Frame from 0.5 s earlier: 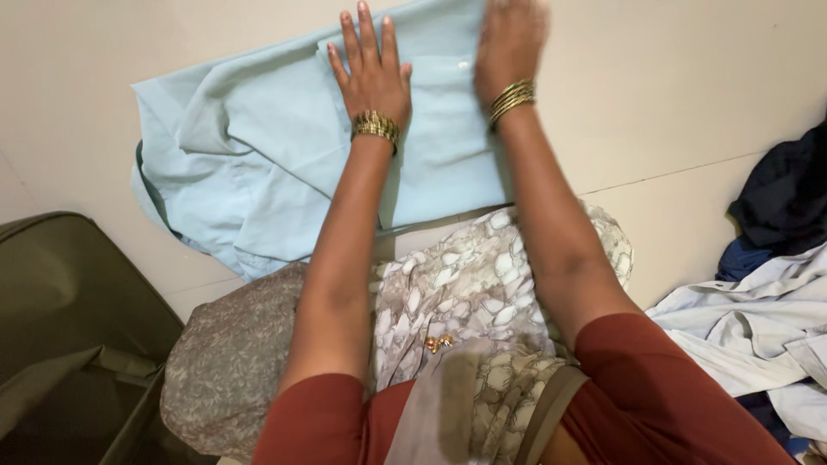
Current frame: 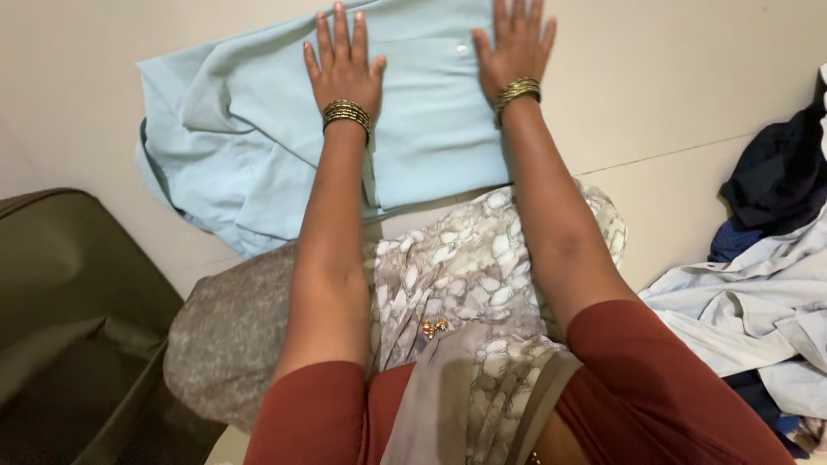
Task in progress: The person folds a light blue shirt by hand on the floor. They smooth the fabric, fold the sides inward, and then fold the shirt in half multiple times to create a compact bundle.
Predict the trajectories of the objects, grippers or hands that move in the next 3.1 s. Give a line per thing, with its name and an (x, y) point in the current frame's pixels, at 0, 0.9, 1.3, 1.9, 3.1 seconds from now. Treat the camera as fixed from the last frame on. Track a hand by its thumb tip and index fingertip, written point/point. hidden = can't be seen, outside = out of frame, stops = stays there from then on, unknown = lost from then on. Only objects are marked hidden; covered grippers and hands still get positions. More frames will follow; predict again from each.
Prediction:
light blue shirt: (317, 123) (323, 133) (321, 134) (330, 106) (334, 84)
left hand: (383, 60)/(356, 14) (406, 180)/(392, 139) (388, 200)/(367, 164) (386, 168)/(364, 127) (391, 142)/(366, 101)
right hand: (476, 34)/outside (467, 135)/(484, 90) (503, 154)/(521, 114) (520, 109)/(543, 70) (493, 52)/(515, 42)

